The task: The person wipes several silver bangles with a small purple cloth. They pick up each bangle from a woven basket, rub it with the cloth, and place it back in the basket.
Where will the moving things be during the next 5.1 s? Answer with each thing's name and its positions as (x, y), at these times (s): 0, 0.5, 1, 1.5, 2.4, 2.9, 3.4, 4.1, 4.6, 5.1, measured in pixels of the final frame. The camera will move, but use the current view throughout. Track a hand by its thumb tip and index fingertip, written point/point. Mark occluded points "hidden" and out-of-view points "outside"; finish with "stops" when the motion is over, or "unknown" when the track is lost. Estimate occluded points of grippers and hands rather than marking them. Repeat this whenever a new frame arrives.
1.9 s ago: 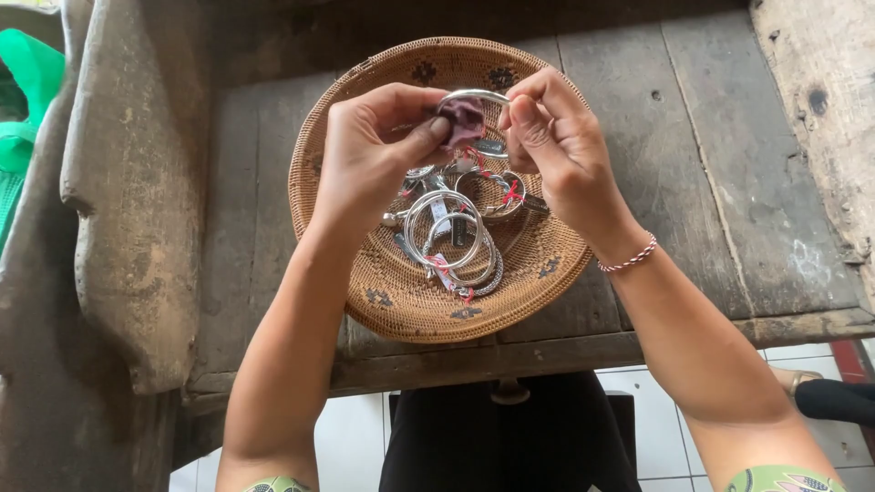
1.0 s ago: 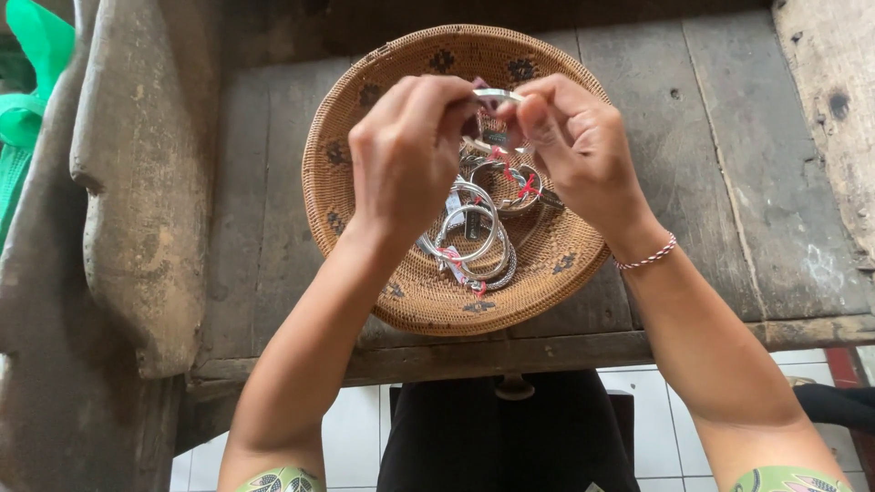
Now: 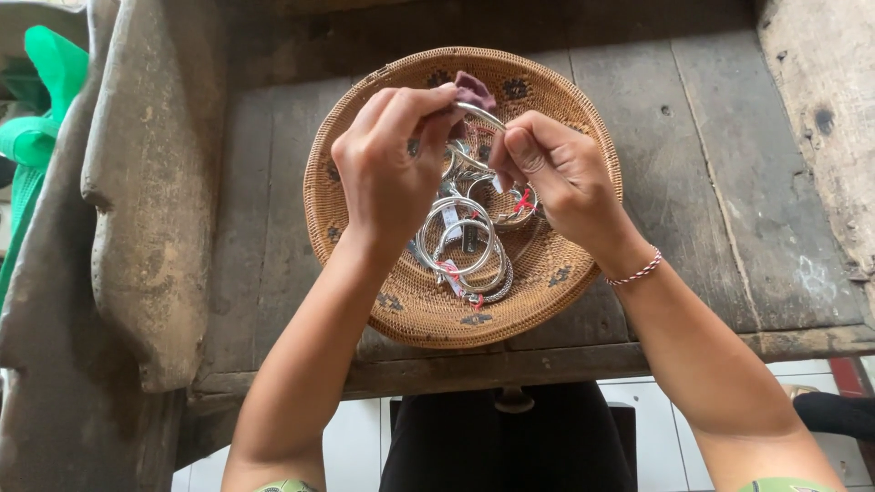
small purple cloth: (472, 93) (469, 112) (469, 104) (452, 99) (468, 132) (445, 95) (470, 95) (453, 144) (476, 111) (464, 154)
smooth round silver bangle: (479, 138) (481, 159) (474, 145) (468, 146) (467, 140) (468, 139) (471, 149) (461, 137) (477, 157) (465, 139)
left hand: (455, 104)/(454, 97) (463, 122)/(470, 130) (449, 116)/(451, 109) (445, 105)/(445, 109) (472, 137)/(453, 149) (445, 103)/(438, 113) (457, 117)/(460, 112) (456, 127)/(437, 130) (468, 126)/(471, 128) (475, 151)/(463, 151)
right hand: (511, 136)/(490, 167) (498, 145)/(494, 186) (498, 150)/(491, 174) (495, 142)/(477, 164) (506, 167)/(494, 174) (503, 142)/(494, 166) (491, 153)/(489, 180) (495, 156)/(483, 180) (483, 159)/(483, 183) (508, 164)/(495, 167)

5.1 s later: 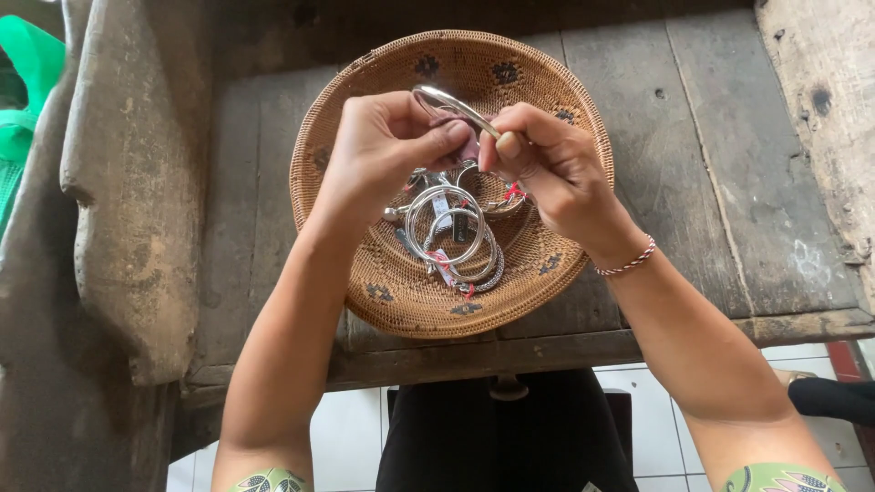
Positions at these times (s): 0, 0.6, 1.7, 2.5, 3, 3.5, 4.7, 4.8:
small purple cloth: (458, 137) (468, 92) (431, 105) (437, 72) (442, 88) (449, 79) (452, 79) (438, 77)
smooth round silver bangle: (458, 120) (472, 145) (455, 105) (457, 128) (462, 139) (462, 132) (464, 133) (459, 125)
left hand: (468, 133)/(456, 134) (469, 111)/(469, 112) (437, 86)/(426, 92) (434, 89)/(429, 95) (445, 97)/(437, 118) (448, 97)/(439, 102) (455, 99)/(449, 99) (436, 92)/(435, 96)
right hand: (502, 146)/(490, 150) (478, 145)/(483, 169) (497, 138)/(486, 171) (489, 134)/(473, 153) (488, 128)/(484, 160) stops

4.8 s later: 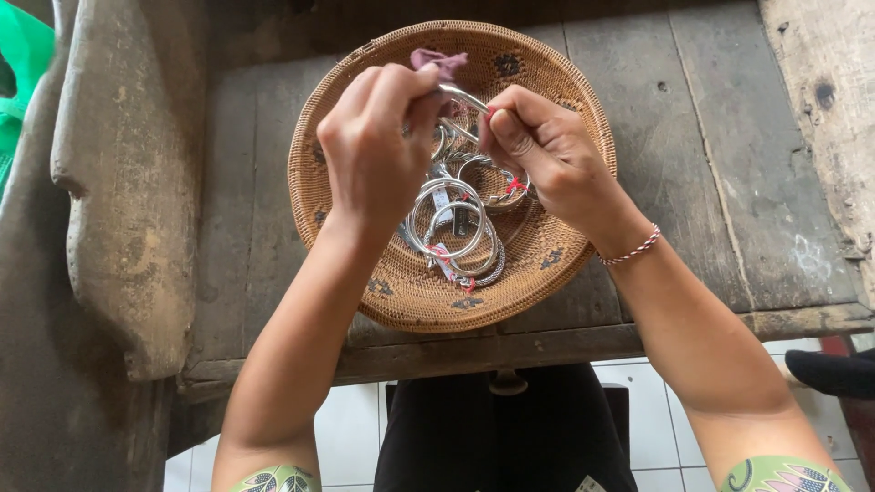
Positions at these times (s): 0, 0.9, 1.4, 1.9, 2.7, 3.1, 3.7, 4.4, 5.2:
small purple cloth: (437, 64) (459, 77) (433, 88) (478, 51) (455, 107) (451, 104) (439, 89) (457, 87) (452, 73)
smooth round silver bangle: (458, 113) (476, 133) (454, 89) (489, 110) (479, 105) (471, 104) (467, 134) (477, 146) (469, 131)
left hand: (435, 80)/(434, 84) (461, 89)/(460, 100) (438, 78)/(424, 90) (463, 96)/(472, 55) (453, 94)/(446, 98) (450, 88)/(452, 88) (448, 100)/(443, 118) (464, 100)/(463, 101) (455, 84)/(457, 90)
right hand: (491, 118)/(489, 151) (487, 123)/(488, 154) (484, 140)/(463, 146) (518, 98)/(519, 136) (506, 98)/(491, 124) (500, 103)/(491, 97) (482, 125)/(474, 146) (484, 123)/(481, 148) (486, 124)/(478, 141)

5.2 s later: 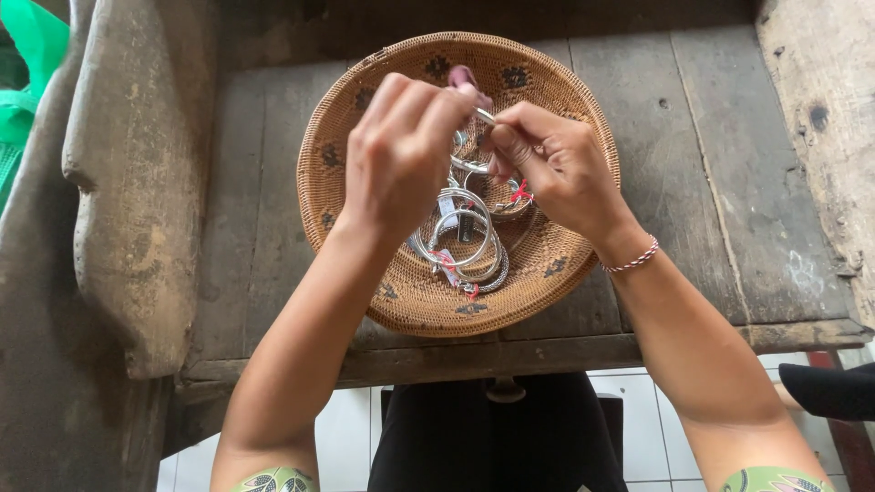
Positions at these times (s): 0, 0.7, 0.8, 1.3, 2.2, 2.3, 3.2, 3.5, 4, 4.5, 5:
small purple cloth: (465, 83) (472, 97) (463, 89) (468, 127) (474, 117) (480, 146) (434, 121) (405, 145) (482, 142) (487, 120) (486, 114)
smooth round silver bangle: (479, 139) (485, 146) (480, 138) (483, 104) (496, 100) (500, 99) (444, 132) (419, 150) hidden hidden hidden
ornate open silver cuff bangle: hidden hidden hidden hidden hidden hidden (457, 131) (457, 131) (478, 123) (499, 114) (503, 121)
left hand: (467, 93)/(469, 100) (475, 116)/(483, 116) (464, 95)/(471, 98) (474, 121)/(455, 124) (479, 109)/(458, 122) (495, 147)/(487, 145) (440, 104)/(436, 113) (397, 125)/(399, 136) (468, 140)/(470, 142) (495, 113)/(479, 106) (478, 104)/(462, 103)
right hand: (495, 133)/(486, 149) (491, 138)/(489, 165) (497, 131)/(491, 150) (520, 112)/(509, 132) (539, 102)/(525, 117) (552, 97)/(534, 113) (501, 121)/(498, 73) (504, 150)/(485, 135) (530, 118)/(527, 76) (520, 141)/(513, 72) (470, 168)/(495, 68)

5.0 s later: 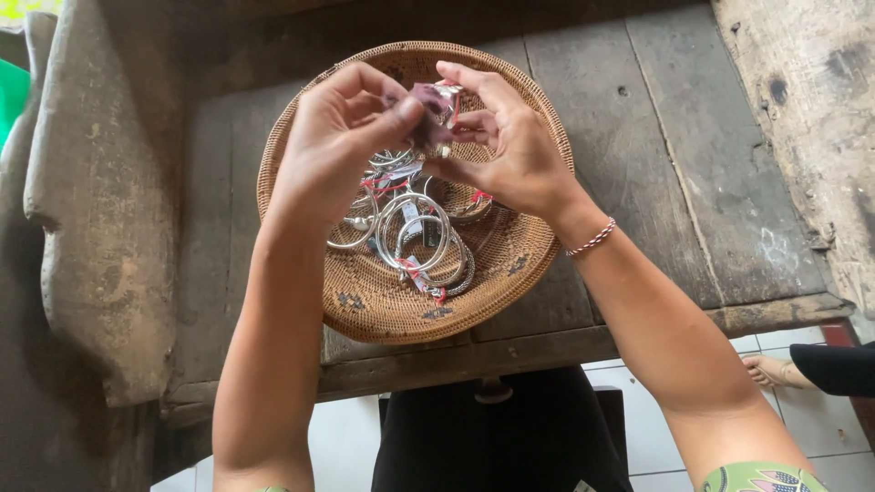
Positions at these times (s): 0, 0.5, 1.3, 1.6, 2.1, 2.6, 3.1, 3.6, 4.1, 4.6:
small purple cloth: (429, 116) (433, 112) (435, 125) (437, 126) (441, 123) (386, 66) (433, 121) (439, 137) (464, 138) (462, 102)
ornate open silver cuff bangle: (446, 122) (449, 122) (439, 138) (445, 133) (440, 137) (456, 110) (455, 127) (461, 144) (473, 158) (459, 142)
left hand: (420, 108)/(405, 108) (421, 97)/(407, 103) (441, 111)/(422, 105) (457, 131)/(434, 102) (455, 132)/(433, 101) (374, 64)/(379, 59) (446, 122)/(413, 114) (443, 126)/(450, 123) (454, 142)/(447, 137) (426, 110)/(425, 110)
right hand: (426, 171)/(440, 70) (427, 171)/(436, 75) (424, 184)/(425, 86) (430, 175)/(440, 70) (432, 188)/(442, 87) (482, 111)/(457, 78) (471, 128)/(441, 125) (469, 138)/(447, 141) (475, 112)/(456, 160) (492, 106)/(447, 132)

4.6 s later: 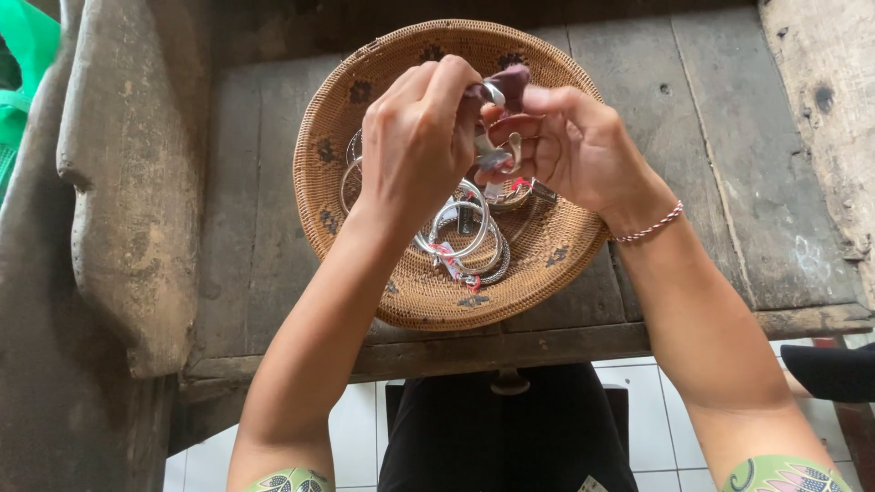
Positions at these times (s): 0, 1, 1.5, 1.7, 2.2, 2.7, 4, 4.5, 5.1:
small purple cloth: (503, 87) (505, 111) (495, 140) (500, 127) (492, 122) (485, 127) (482, 131) (479, 107) (493, 145)
ornate open silver cuff bangle: (498, 128) (511, 125) (498, 117) (504, 115) (488, 134) (481, 138) (508, 120) (521, 104) (512, 107)
left hand: (465, 93)/(464, 93) (504, 99)/(511, 72) (505, 132)/(501, 124) (498, 120)/(503, 129) (501, 110)/(499, 135) (496, 115)/(500, 137) (499, 148)/(509, 119) (479, 102)/(502, 95) (521, 149)/(503, 142)
right hand: (531, 93)/(481, 118) (495, 125)/(493, 114) (505, 102)/(491, 91) (499, 103)/(493, 88) (497, 115)/(488, 96) (490, 122)/(486, 111) (517, 99)/(492, 88) (525, 86)/(509, 80) (489, 122)/(489, 85)

